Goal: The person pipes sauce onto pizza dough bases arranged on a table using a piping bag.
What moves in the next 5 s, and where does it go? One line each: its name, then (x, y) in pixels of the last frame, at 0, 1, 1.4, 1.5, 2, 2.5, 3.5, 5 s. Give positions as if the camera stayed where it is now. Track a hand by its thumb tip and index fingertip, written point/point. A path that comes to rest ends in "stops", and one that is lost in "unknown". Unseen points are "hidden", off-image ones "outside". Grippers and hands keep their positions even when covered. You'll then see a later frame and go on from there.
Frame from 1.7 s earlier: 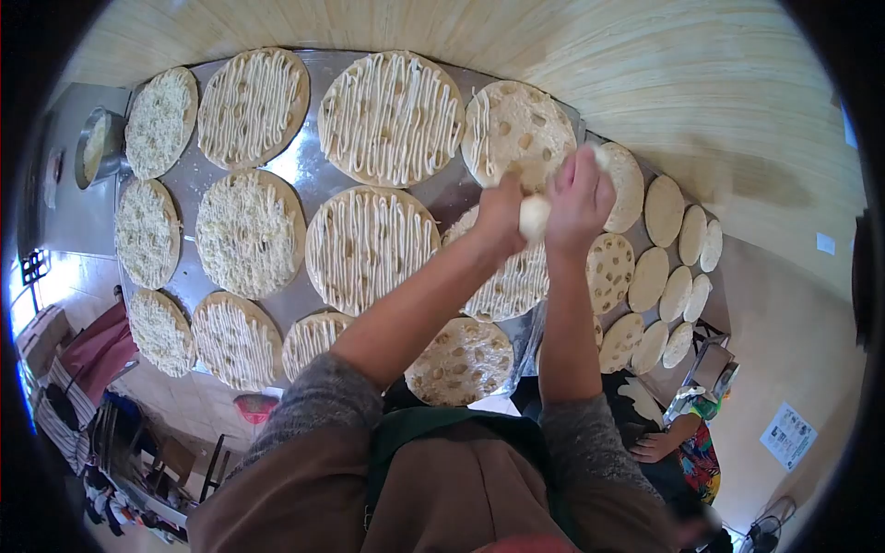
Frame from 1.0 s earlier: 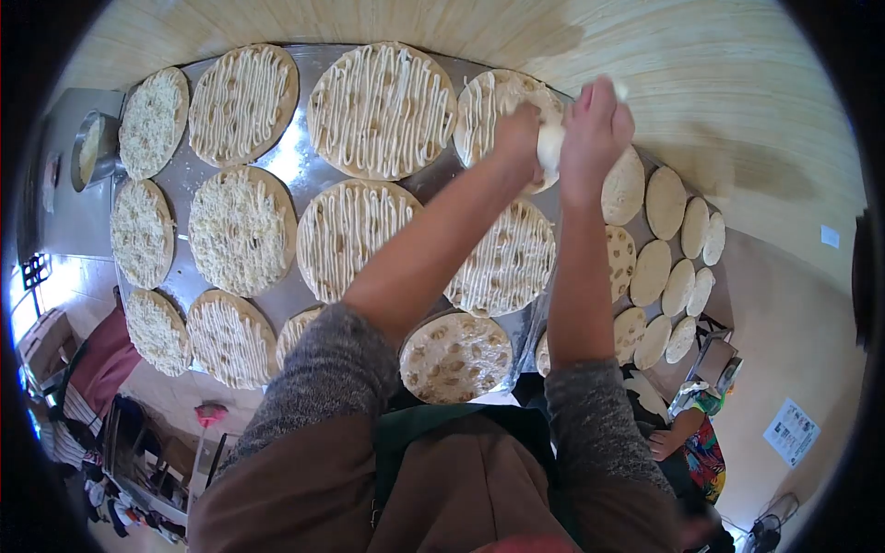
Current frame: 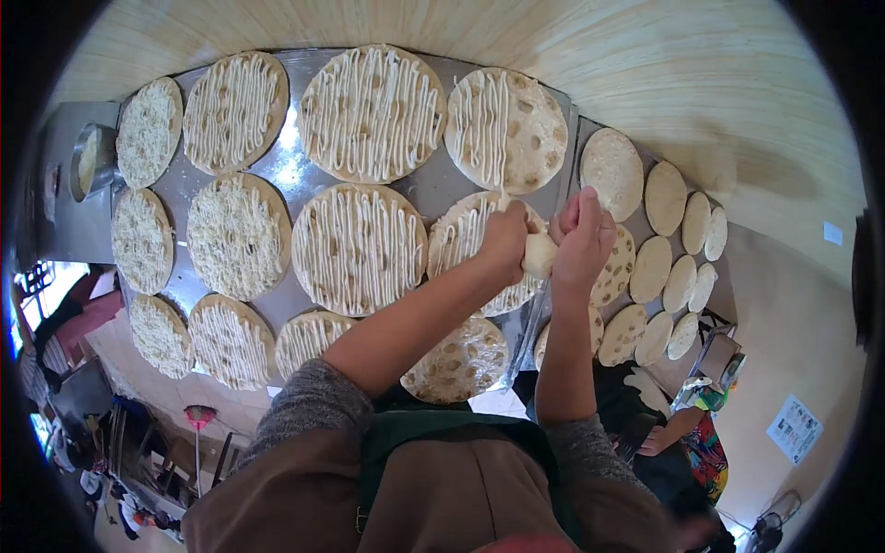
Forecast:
white sauce piping bag: (541, 254) (571, 132) (566, 196) (575, 148) (577, 208) (590, 163) (599, 188) (614, 182)
left hand: (522, 189)/(535, 207) (551, 105)/(558, 112) (549, 151)/(559, 161) (557, 114)/(567, 122) (559, 162)/(567, 169) (571, 110)/(587, 134) (569, 144)/(585, 164) (588, 140)/(600, 162)
right hand: (590, 179)/(580, 211) (616, 82)/(609, 105) (614, 135)/(608, 164) (623, 93)/(615, 121) (626, 152)/(618, 177) (643, 120)/(628, 145) (642, 145)/(631, 169) (654, 146)/(642, 168)

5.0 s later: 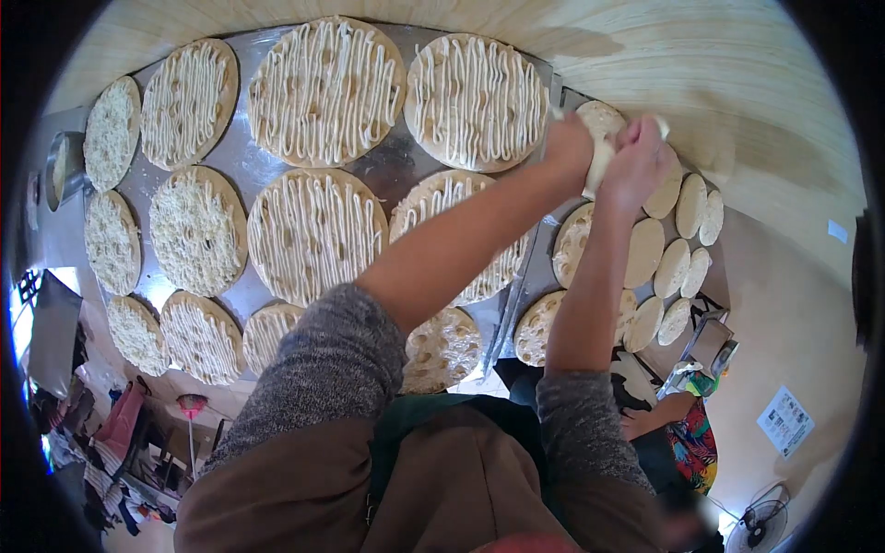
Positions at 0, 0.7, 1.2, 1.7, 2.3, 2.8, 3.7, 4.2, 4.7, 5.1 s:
white sauce piping bag: (600, 160) (467, 146) (470, 289) outside outside outside (474, 512) (461, 475) (431, 470) (409, 445)
left hand: (571, 112)/(585, 137) (424, 94)/(464, 106) (429, 228)/(465, 238) outside outside outside/(482, 552) (446, 507)/(455, 491) (440, 485)/(443, 475) (415, 428)/(434, 442) (387, 403)/(405, 415)
right hand: (647, 121)/(633, 146) (498, 63)/(489, 107) (561, 365)/(497, 302) outside outside outside (492, 525)/(475, 525) (464, 478)/(466, 453) (437, 487)/(426, 476) (421, 448)/(407, 447)

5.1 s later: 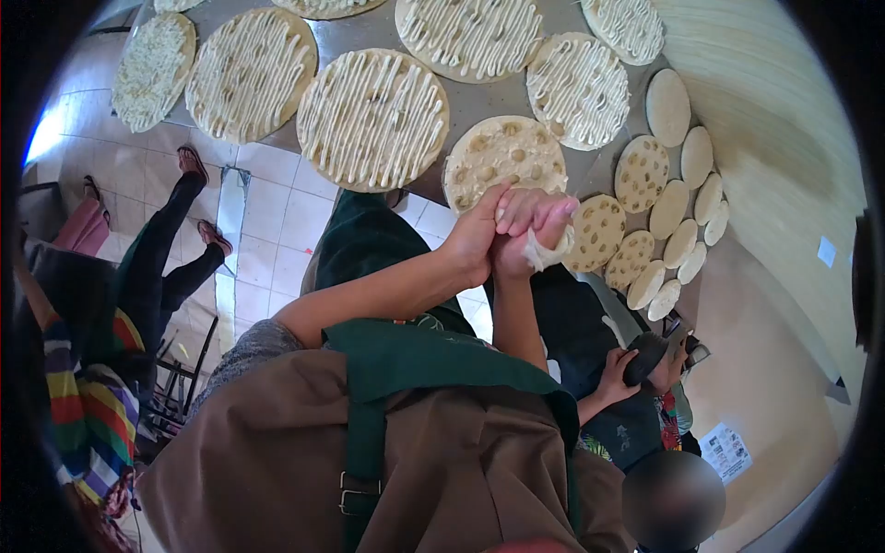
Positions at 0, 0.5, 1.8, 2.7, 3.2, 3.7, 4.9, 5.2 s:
white sauce piping bag: (526, 232) (514, 213) (513, 250) (558, 177) (562, 176) (550, 219) (567, 218) (559, 245)
left hand: (503, 181)/(520, 201) (492, 153)/(500, 182) (495, 197)/(503, 215) (541, 148)/(549, 163) (548, 147)/(556, 161) (539, 185)/(548, 199) (562, 192)/(560, 211) (549, 216)/(550, 228)
right hand: (578, 208)/(539, 222) (564, 182)/(527, 200) (568, 208)/(533, 223) (613, 160)/(578, 172) (612, 161)/(581, 176) (607, 194)/(575, 211) (623, 204)/(593, 217) (609, 222)/(581, 237)

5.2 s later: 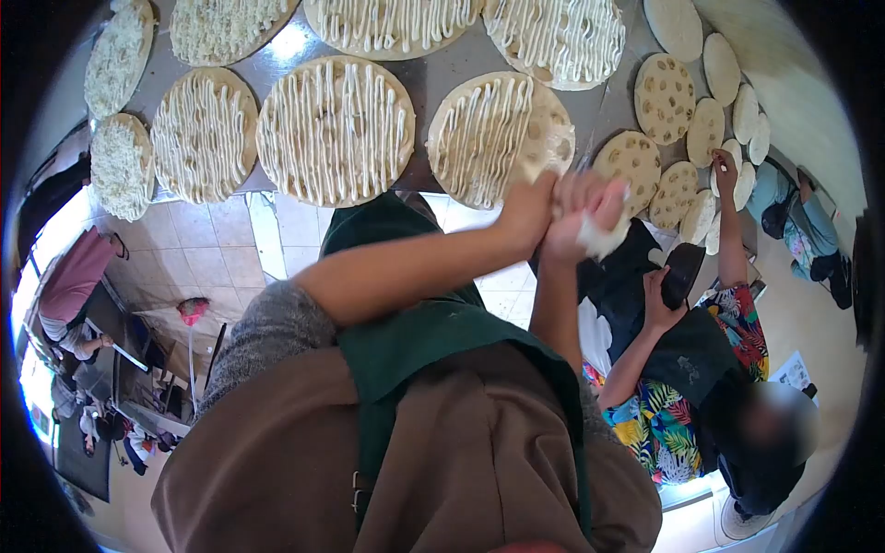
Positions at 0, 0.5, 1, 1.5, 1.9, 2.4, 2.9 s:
white sauce piping bag: (570, 218) (592, 167) (603, 164) (601, 182) (587, 236) (592, 236) (597, 228)
left hand: (554, 183)/(560, 196) (571, 145)/(579, 165) (589, 139)/(594, 165) (587, 158)/(593, 185) (570, 199)/(577, 216) (577, 209)/(578, 216) (585, 194)/(587, 206)
right hand: (622, 184)/(591, 208) (651, 150)/(617, 172) (662, 149)/(630, 169) (661, 170)/(630, 189) (642, 207)/(613, 228) (643, 209)/(615, 229) (651, 207)/(623, 223)

